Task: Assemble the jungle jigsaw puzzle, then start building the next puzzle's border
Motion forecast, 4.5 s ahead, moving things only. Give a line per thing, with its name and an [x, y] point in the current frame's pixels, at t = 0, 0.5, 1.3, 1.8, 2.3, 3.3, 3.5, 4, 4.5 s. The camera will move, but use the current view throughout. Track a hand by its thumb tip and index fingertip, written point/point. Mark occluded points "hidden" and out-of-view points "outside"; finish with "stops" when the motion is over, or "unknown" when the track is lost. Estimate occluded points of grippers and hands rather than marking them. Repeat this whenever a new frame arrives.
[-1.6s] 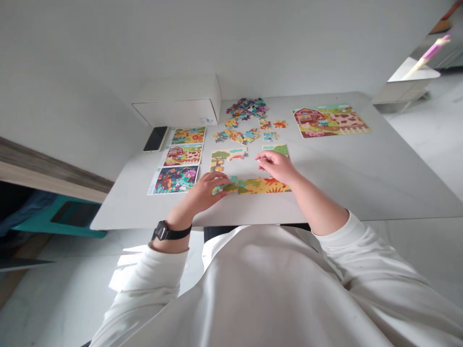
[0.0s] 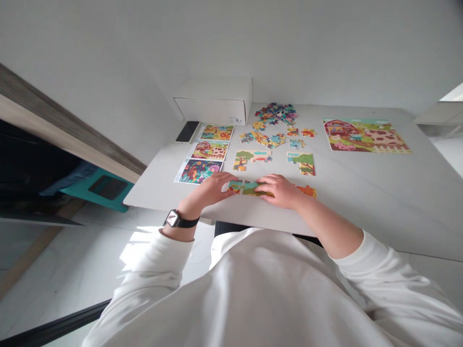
left hand: [235, 191]/[239, 182] [234, 191]/[237, 184] [237, 192]/[240, 185] [237, 191]/[242, 189] [238, 192]/[243, 191] [232, 162]/[234, 156] [243, 160]/[245, 153] [248, 165]/[252, 158] [250, 164]/[255, 157]
right hand: [261, 196]/[254, 193] [259, 196]/[253, 189] [253, 194]/[249, 189] [253, 195]/[249, 191] [285, 183]/[279, 175] [310, 175]/[305, 171] [304, 165]/[300, 161] stops

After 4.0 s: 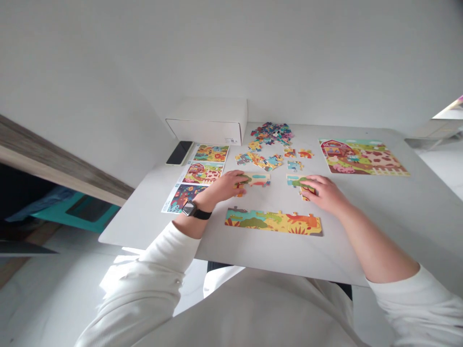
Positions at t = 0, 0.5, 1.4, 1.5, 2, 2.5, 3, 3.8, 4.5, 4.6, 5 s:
yellow and orange edge puzzle piece: [289, 152] [289, 152] [289, 152] [289, 152] [291, 151] [296, 153] [313, 184] [312, 197] [310, 199] stops
left hand: [246, 190]/[250, 181] [248, 189]/[254, 181] [249, 185]/[254, 180] [248, 183]/[252, 175] [242, 171]/[244, 162] [246, 175]/[250, 167] [244, 176]/[246, 170] [242, 174]/[243, 169] [295, 233]/[301, 225] [295, 232]/[300, 225] [298, 230]/[302, 227]
right hand: [303, 191]/[299, 183] [304, 191]/[299, 182] [292, 157]/[290, 148] [290, 159]/[288, 149] [292, 159]/[289, 148] [293, 153]/[293, 149] [316, 181]/[315, 176] [314, 194]/[316, 193] [312, 204]/[314, 200] stops

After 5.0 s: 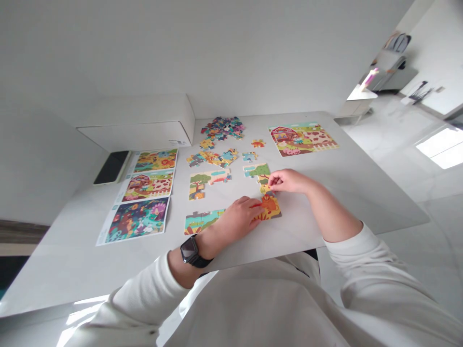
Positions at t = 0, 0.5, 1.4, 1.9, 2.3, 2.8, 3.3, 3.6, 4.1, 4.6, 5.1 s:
left hand: [260, 219]/[264, 214] [262, 218]/[266, 213] [261, 218]/[271, 207] [265, 219]/[272, 205] [272, 219]/[274, 203] [271, 219]/[275, 206] [271, 219]/[274, 207] [271, 218]/[274, 206] [266, 214]/[268, 198] [198, 183]/[200, 177] [198, 200]/[200, 179]
right hand: [270, 191]/[270, 188] [272, 190]/[270, 189] [275, 185]/[264, 182] [273, 175]/[261, 172] [272, 175]/[259, 172] [270, 176]/[259, 172] [265, 185]/[260, 173] [264, 184]/[260, 173] [264, 185]/[260, 173] [265, 176]/[262, 167] [262, 163]/[259, 156]

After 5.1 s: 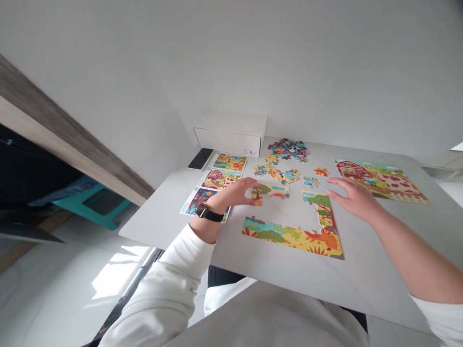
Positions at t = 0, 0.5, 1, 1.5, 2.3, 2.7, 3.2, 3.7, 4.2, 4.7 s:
yellow and blue edge puzzle piece: hidden hidden hidden [268, 161] [262, 175] [262, 188] [258, 204] [256, 207] stops
left hand: [256, 204]/[263, 186] [255, 206]/[262, 190] [251, 186]/[252, 185] [252, 184]/[253, 182] [262, 180]/[254, 186] [265, 183]/[256, 191] [256, 200]/[252, 200] [249, 205]/[249, 205] [250, 201]/[247, 199] [250, 201]/[249, 196]
right hand: [328, 191]/[325, 183] [306, 178]/[300, 174] [261, 173]/[269, 168] [264, 164]/[266, 168] [270, 172]/[267, 165] [265, 184]/[266, 180] [260, 202]/[260, 199] [260, 206]/[258, 203] [261, 206]/[257, 201] [261, 206]/[259, 196]

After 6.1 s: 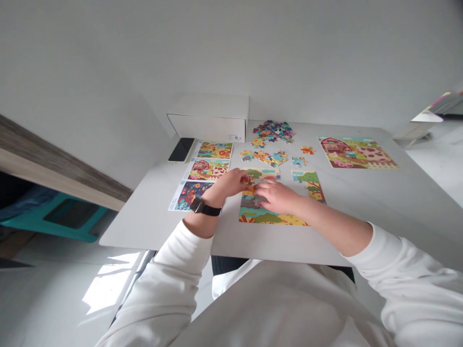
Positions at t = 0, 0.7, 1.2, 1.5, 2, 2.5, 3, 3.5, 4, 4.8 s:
left hand: [250, 188]/[248, 183] [246, 200]/[249, 188] [249, 188]/[249, 181] [253, 187]/[253, 179] [246, 167]/[245, 177] [240, 162]/[236, 175] [239, 166]/[243, 164] [247, 168]/[241, 177] [247, 170]/[243, 178] [250, 171]/[247, 179]
right hand: [259, 203]/[254, 198] [258, 214]/[249, 205] [258, 224]/[250, 205] [266, 208]/[259, 197] [323, 168]/[324, 183] [319, 171]/[320, 182] [321, 168]/[315, 166] [299, 161]/[295, 158] [281, 159]/[279, 154] [272, 149]/[269, 144]

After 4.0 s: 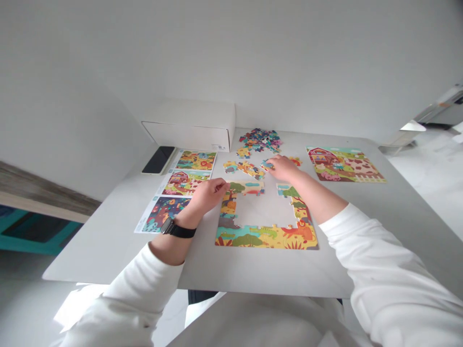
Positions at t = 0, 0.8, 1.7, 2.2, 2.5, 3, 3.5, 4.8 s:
yellow patterned puzzle piece: [244, 152] [244, 152] [265, 150] hidden hidden hidden hidden hidden
cream and blue edge puzzle piece: hidden hidden [243, 156] [243, 156] [243, 156] [286, 149] [284, 178] [269, 187]
left hand: [228, 185]/[224, 193] [231, 187]/[229, 194] [231, 187]/[232, 192] [231, 188]/[232, 193] [233, 189]/[234, 194] [234, 188]/[233, 193] [239, 185]/[239, 189] [260, 199]/[263, 189]
right hand: [268, 170]/[266, 165] [259, 160]/[255, 155] [263, 159]/[264, 147] [236, 167]/[238, 154] [245, 164]/[246, 157] [288, 148]/[288, 144] [285, 174]/[285, 170] [275, 181]/[273, 179]

